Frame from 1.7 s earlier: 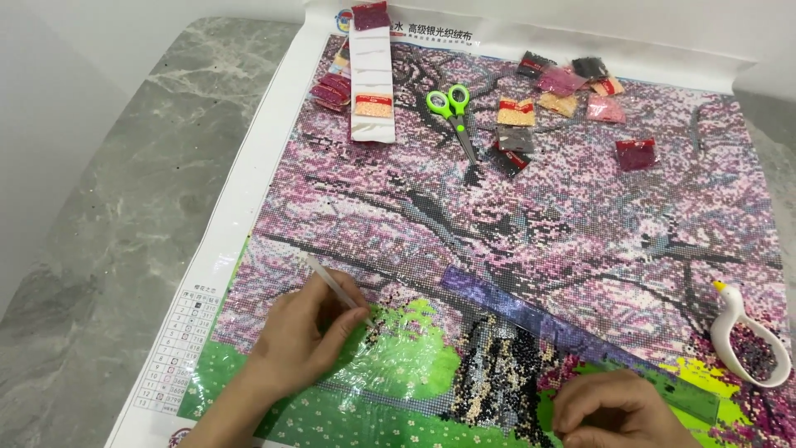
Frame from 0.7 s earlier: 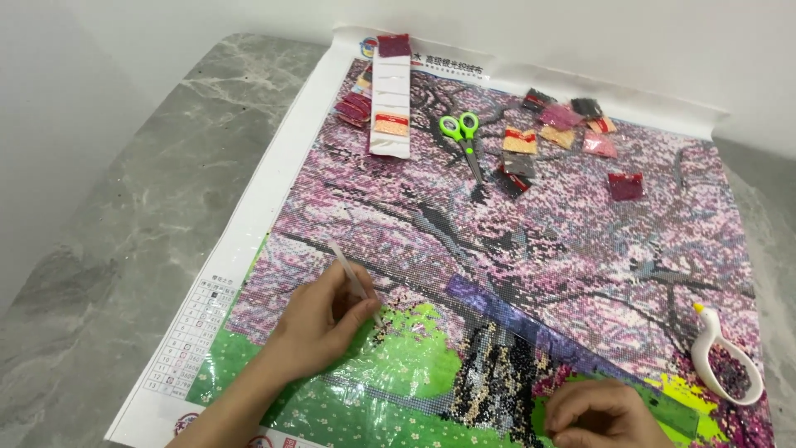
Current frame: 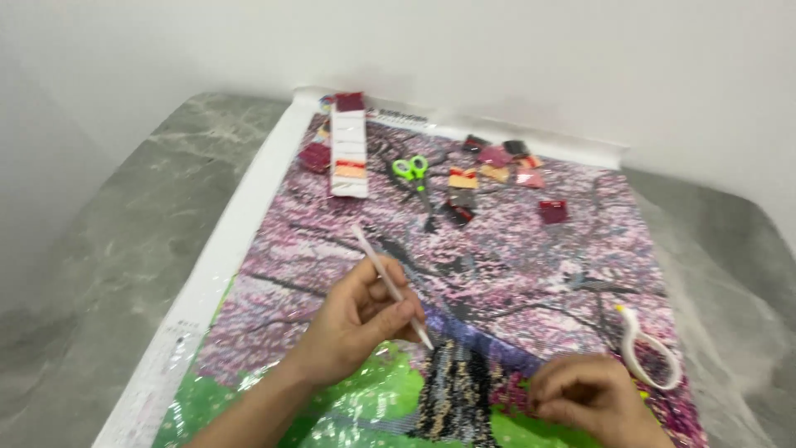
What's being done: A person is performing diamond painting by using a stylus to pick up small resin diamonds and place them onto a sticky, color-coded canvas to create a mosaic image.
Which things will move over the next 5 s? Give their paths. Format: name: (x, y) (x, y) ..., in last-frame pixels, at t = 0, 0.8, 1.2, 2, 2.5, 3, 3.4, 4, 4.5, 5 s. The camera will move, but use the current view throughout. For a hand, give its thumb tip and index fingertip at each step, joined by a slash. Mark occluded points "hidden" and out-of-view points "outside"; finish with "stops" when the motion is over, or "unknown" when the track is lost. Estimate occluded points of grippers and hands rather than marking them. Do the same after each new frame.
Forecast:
translucent white stylus: (393, 287) (568, 322) (580, 373) (599, 394) (604, 393) (586, 447) outside stops
transparent blue ruler: (516, 357) (516, 357) (516, 357) (516, 357) (516, 357) (516, 357) (539, 362) (525, 403) (504, 393) (505, 394)
left hand: (411, 309)/(407, 290) (571, 362)/(567, 353) (582, 406)/(579, 392) (586, 419)/(588, 407) (596, 436)/(592, 419) (496, 418)/(493, 413) (497, 360)/(488, 338) (483, 398)/(482, 363) (501, 426)/(539, 406) (489, 411)/(487, 408)
right hand: (537, 407)/(542, 404) (520, 313)/(519, 301) (519, 312)/(518, 302) (525, 312)/(522, 300) (524, 313)/(520, 302) (518, 327)/(520, 305) outside outside/(579, 436) outside/(571, 435) outside/(566, 434)

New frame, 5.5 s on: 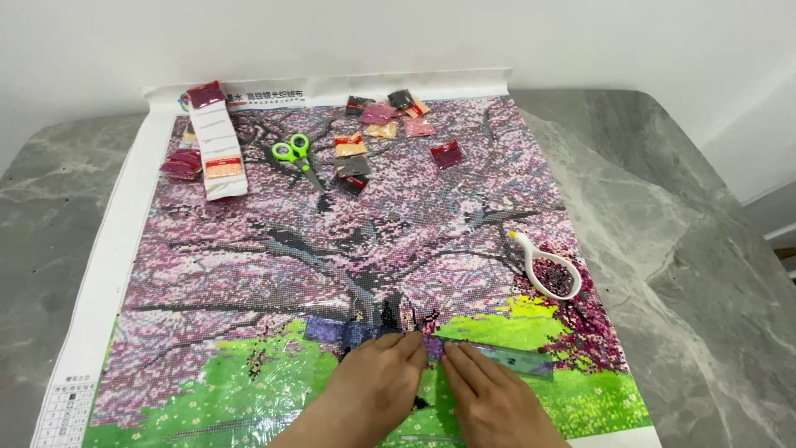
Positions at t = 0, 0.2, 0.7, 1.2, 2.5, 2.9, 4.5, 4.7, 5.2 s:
translucent white stylus: (435, 438) (435, 438) (435, 438) (435, 438) (435, 438) (435, 438) (435, 438) (435, 438) (402, 420)
left hand: (409, 370)/(421, 350) (360, 362)/(381, 351) (352, 358)/(360, 363) (352, 355)/(356, 370) (429, 370)/(414, 393) (434, 369)/(430, 373) outside outside (459, 423)/(469, 424)
right hand: (458, 392)/(443, 358) (465, 397)/(439, 358) (429, 390)/(404, 361) (518, 404)/(497, 371) (568, 361)/(547, 344) (519, 372)/(508, 364) (448, 382)/(446, 374) (451, 388)/(444, 383) (481, 393)/(471, 385)

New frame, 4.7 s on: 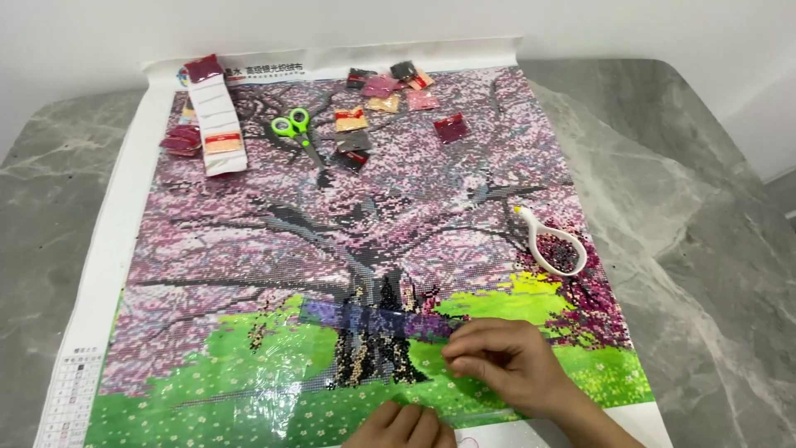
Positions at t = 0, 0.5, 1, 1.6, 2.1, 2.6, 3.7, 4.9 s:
translucent white stylus: (479, 412) (398, 390) (425, 372) (430, 374) (454, 366) (433, 343) (282, 287) (213, 297)
left hand: (457, 430)/(437, 435) (455, 393)/(465, 393) (464, 380)/(463, 365) (459, 382)/(466, 368) (461, 370)/(465, 361) (416, 356)/(426, 333) (257, 302)/(272, 304) (231, 340)/(237, 327)
right hand: (451, 361)/(444, 356) (481, 366)/(471, 358) (488, 374)/(475, 372) (489, 370)/(477, 369) (498, 346)/(500, 355) (498, 311)/(491, 315) (448, 245)/(444, 236) (438, 253)/(431, 240)

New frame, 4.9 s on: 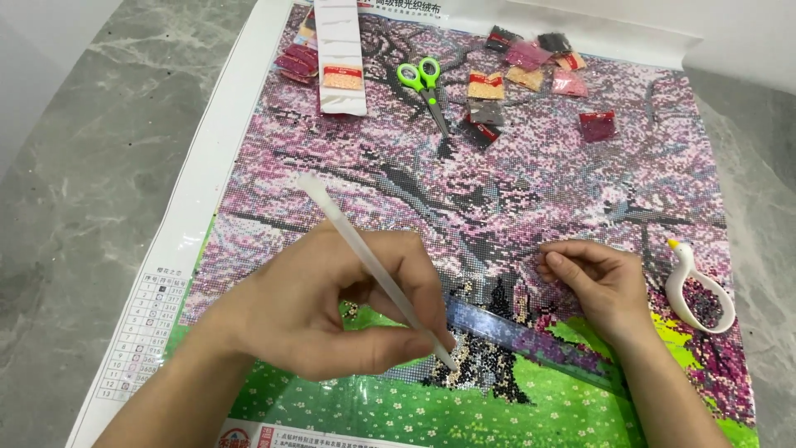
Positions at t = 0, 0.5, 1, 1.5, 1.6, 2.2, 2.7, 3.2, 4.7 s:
translucent white stylus: (378, 271) (460, 320) (578, 325) (582, 333) (588, 329) (588, 342) (603, 344) (617, 354) (601, 334)
transparent blue ruler: (541, 347) (541, 347) (541, 347) (541, 347) (541, 347) (557, 382) (578, 374) stops
left hand: (430, 344)/(435, 328) (520, 380)/(517, 366) (603, 365)/(602, 349) (613, 374)/(614, 362) (616, 367)/(619, 360) (618, 386)/(623, 376) (618, 362)/(627, 353) (629, 360)/(637, 359) (613, 356)/(623, 348)
right hand: (552, 263)/(545, 246) (546, 254)/(542, 254) (554, 248)/(547, 251) (554, 250)/(544, 250) (557, 250)/(546, 251) (564, 253)/(549, 252) (566, 250)/(550, 252) (569, 249)/(553, 250) (574, 248)/(553, 250)

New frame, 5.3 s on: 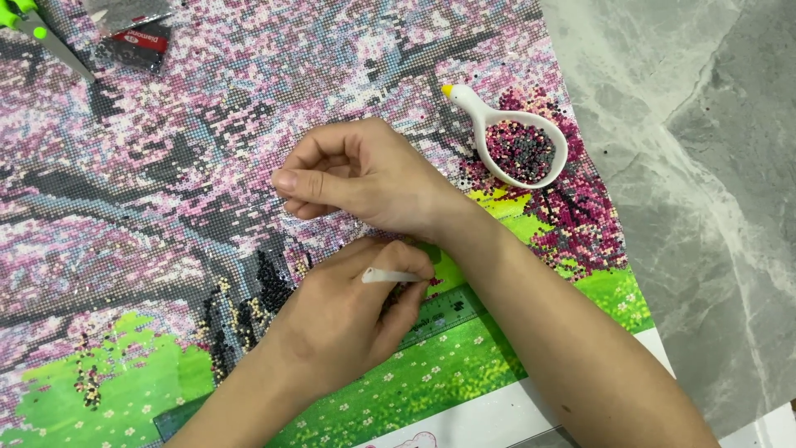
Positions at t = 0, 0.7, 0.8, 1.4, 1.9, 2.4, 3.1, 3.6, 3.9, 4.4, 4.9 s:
translucent white stylus: (398, 276) (392, 281) (401, 284) (403, 286) (380, 268) (389, 272) stops

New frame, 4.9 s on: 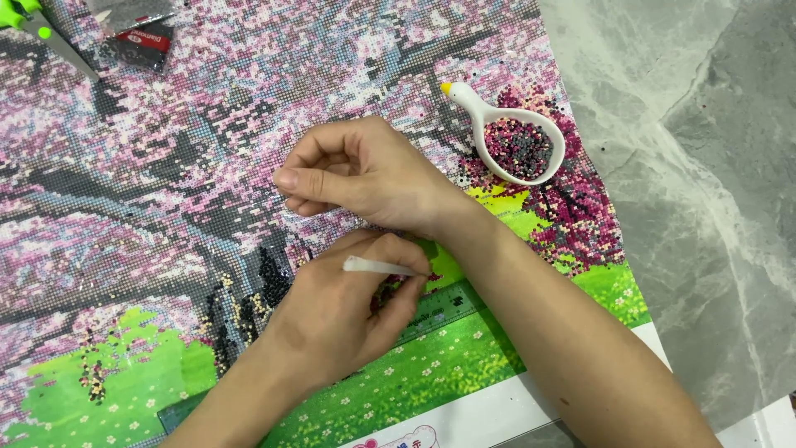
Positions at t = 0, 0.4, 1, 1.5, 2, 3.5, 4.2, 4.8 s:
translucent white stylus: (387, 268) (125, 258) (130, 281) (135, 280) outside outside outside outside
left hand: (414, 282)/(421, 269) (287, 271)/(281, 253) (234, 302)/(221, 282) (173, 380)/(188, 346) outside (28, 372)/(20, 359) (25, 391)/(24, 386) (30, 390)/(27, 377)
right hand: (280, 183)/(280, 188) (288, 193)/(282, 180) (325, 278)/(304, 240) (366, 225)/(370, 193) (347, 215)/(323, 188) (350, 249)/(337, 223) stops

